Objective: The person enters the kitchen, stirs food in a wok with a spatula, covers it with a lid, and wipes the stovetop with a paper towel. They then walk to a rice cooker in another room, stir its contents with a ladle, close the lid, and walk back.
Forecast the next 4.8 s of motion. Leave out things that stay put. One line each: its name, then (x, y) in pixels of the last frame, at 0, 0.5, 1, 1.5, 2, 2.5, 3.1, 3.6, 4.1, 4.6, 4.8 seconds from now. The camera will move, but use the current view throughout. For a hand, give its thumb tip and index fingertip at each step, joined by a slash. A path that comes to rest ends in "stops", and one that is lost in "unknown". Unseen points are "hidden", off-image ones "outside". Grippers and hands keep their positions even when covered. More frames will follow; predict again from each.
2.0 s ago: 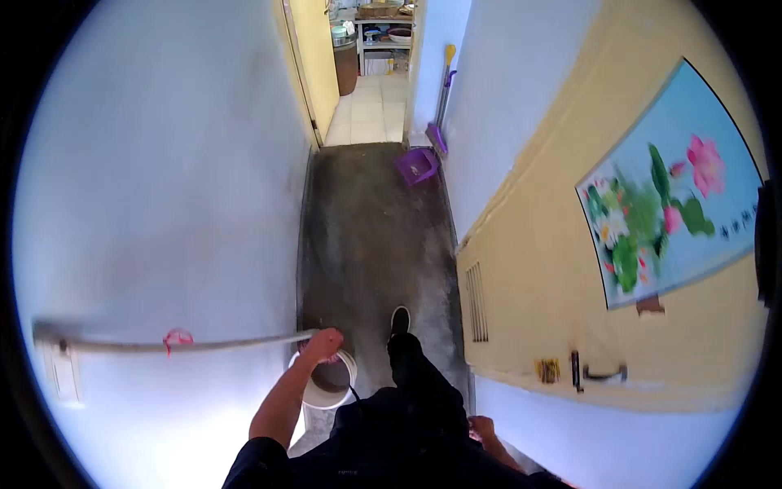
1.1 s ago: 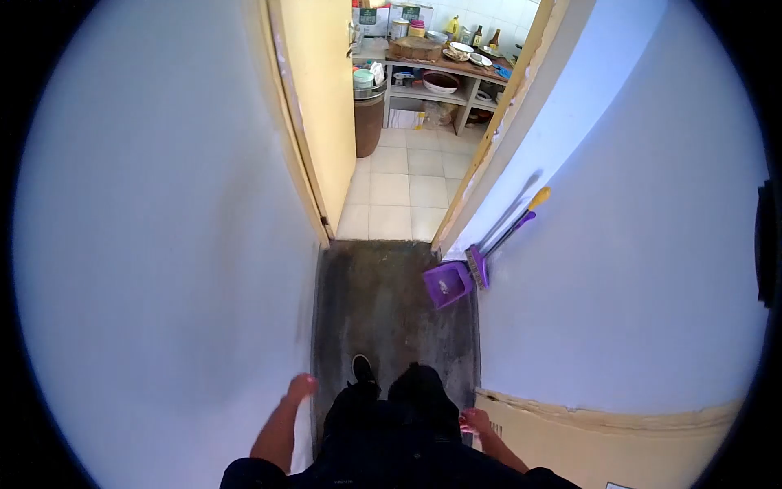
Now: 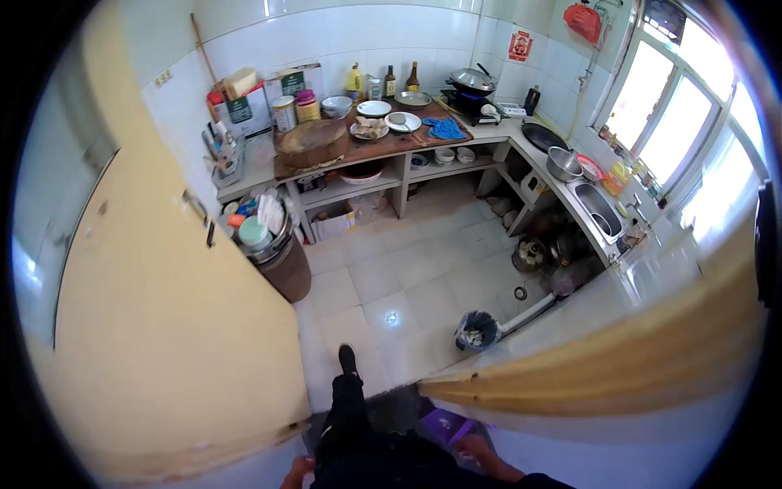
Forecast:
metal spatula with wooden handle: (404, 126) (404, 126) (404, 126) (410, 127) (435, 100) (505, 83) (523, 86) (505, 71) (485, 81) (494, 67) (495, 76)
steel wok lid with black handle: (472, 79) (472, 79) (472, 79) (472, 79) (472, 79) (472, 79) (476, 80) (461, 44) (406, 95) (396, 132) (394, 130)
left hand: (318, 463)/(314, 461) (338, 254)/(335, 258) (421, 153)/(419, 157) (422, 143)/(423, 145) (446, 121)/(447, 123) (493, 93)/(494, 96) (486, 68)/(484, 69) (471, 39)/(466, 37) (427, 77)/(415, 78) (411, 108)/(400, 111) (411, 107)/(401, 110)
right hand: (457, 446)/(458, 450) (437, 388)/(434, 393) (467, 307)/(463, 310) (505, 220)/(503, 224) (479, 133)/(477, 139) (504, 99)/(500, 101) (529, 101)/(525, 104) (517, 81)/(515, 78) (494, 81)/(491, 82) (503, 64)/(501, 64) (504, 72)/(503, 76)

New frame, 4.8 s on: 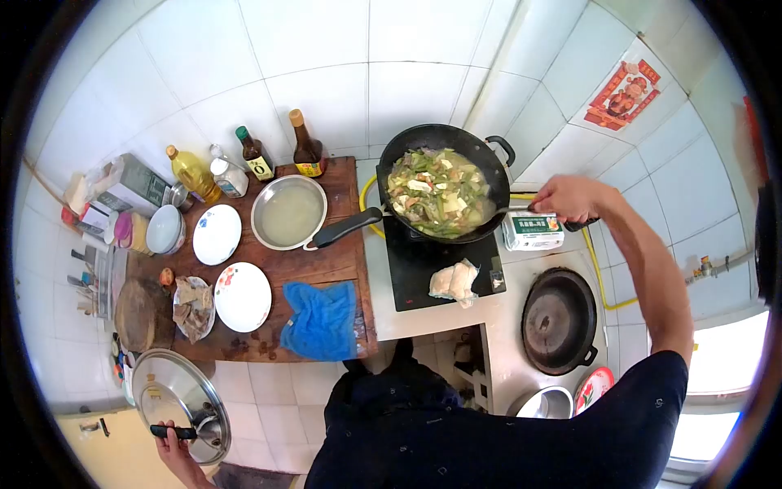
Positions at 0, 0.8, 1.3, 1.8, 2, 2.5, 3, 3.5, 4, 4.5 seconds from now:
metal spatula with wooden handle: (511, 209) (500, 175) (488, 187) (498, 179) (519, 190) (467, 200) (462, 183) (486, 172) (482, 169) (450, 187)
steel wok lid with black handle: (180, 405) (182, 393) (186, 407) (188, 390) (192, 391) (189, 393) (192, 395) (190, 396) (192, 401) (191, 392)
left hand: (167, 430)/(160, 421) (167, 416)/(160, 407) (172, 429)/(164, 420) (174, 415)/(167, 406) (176, 415)/(168, 405) (172, 417)/(165, 407) (176, 415)/(170, 407) (176, 420)/(169, 410) (181, 427)/(173, 417) (178, 420)/(170, 410)
right hand: (544, 212)/(540, 212) (545, 201)/(535, 183) (516, 205)/(510, 195) (544, 206)/(535, 188) (558, 206)/(551, 192) (497, 217)/(491, 210) (488, 200)/(482, 187) (537, 194)/(532, 181) (515, 184)/(510, 176) (512, 214)/(504, 195)

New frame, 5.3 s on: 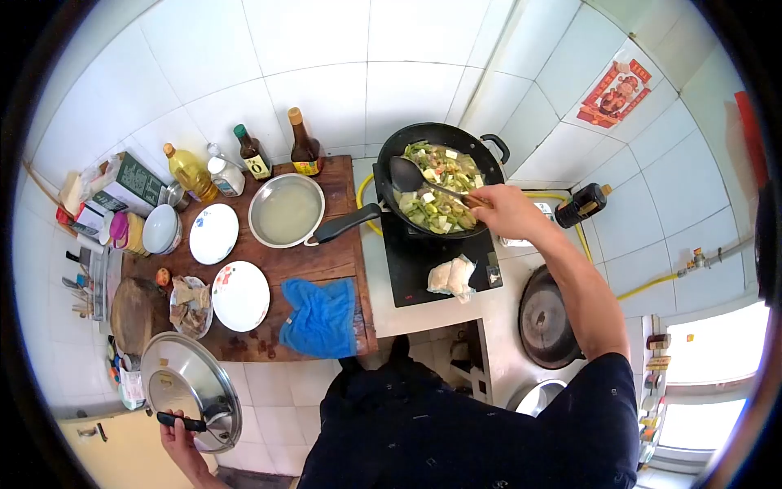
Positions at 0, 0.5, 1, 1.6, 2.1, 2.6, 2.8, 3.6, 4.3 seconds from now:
metal spatula with wooden handle: (442, 189) (475, 204) (499, 212) (474, 182) (492, 198) (505, 212) (528, 188) (261, 313) (301, 342)
steel wok lid with black handle: (191, 391) (193, 384) (189, 381) (189, 376) (189, 376) (185, 365) (179, 368) (175, 369) (253, 241)
left hand: (177, 420)/(168, 410) (175, 413)/(168, 402) (172, 412)/(163, 399) (173, 415)/(163, 401) (171, 409)/(162, 395) (169, 403)/(160, 389) (169, 408)/(158, 395) (163, 409)/(152, 395) (207, 292)/(202, 260)
right hand: (480, 210)/(475, 196) (523, 230)/(515, 213) (550, 239)/(540, 219) (495, 197)/(481, 184) (518, 235)/(515, 217) (523, 260)/(527, 237) (540, 263)/(548, 243) (288, 336)/(293, 347) (370, 325)/(374, 317)

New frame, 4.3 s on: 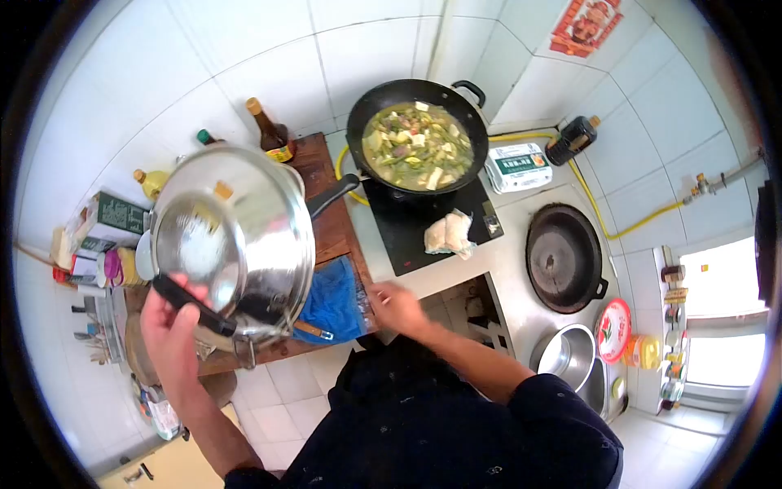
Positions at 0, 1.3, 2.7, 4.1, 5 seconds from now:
steel wok lid with black handle: (233, 242) (426, 136) (410, 136) stops
left hand: (191, 307)/(180, 276) (455, 111)/(447, 113) (314, 397)/(310, 391) (333, 409)/(329, 406) (332, 410)/(329, 408)
right hand: (372, 300)/(374, 291) (486, 247)/(495, 233) (467, 223)/(464, 215) (444, 233)/(447, 219) (443, 234)/(445, 219)

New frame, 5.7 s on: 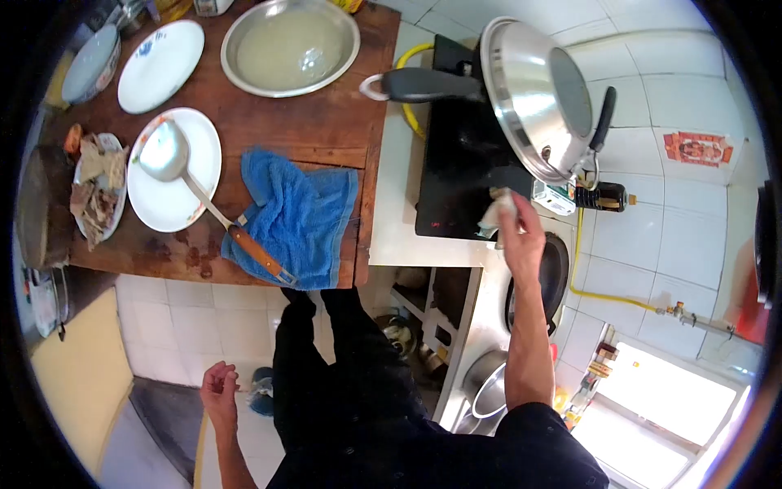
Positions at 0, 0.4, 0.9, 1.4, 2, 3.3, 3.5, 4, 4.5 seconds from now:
left hand: (231, 373)/(224, 363) (250, 383)/(240, 372) (229, 414)/(246, 421) (197, 451)/(205, 447) (188, 446)/(188, 443) (182, 477)/(180, 473) (176, 481)/(171, 477) (188, 488)/(185, 484) outside
right hand: (505, 211)/(514, 195) (494, 219)/(509, 190) (346, 267)/(352, 270) (139, 374)/(154, 380) (120, 245)/(124, 221) (85, 365)/(87, 368) (82, 396)/(86, 394) (122, 474)/(123, 471) (134, 471)/(135, 471)

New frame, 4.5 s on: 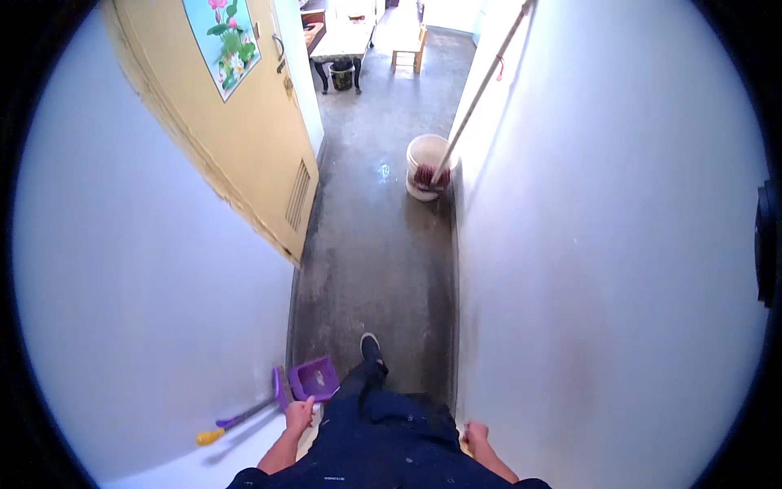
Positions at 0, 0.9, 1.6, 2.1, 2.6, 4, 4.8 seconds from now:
left hand: (314, 398)/(314, 413) (308, 249)/(312, 252) (338, 90)/(333, 96) unknown
right hand: (467, 421)/(464, 424) (455, 187)/(454, 191) (419, 152)/(417, 156) unknown

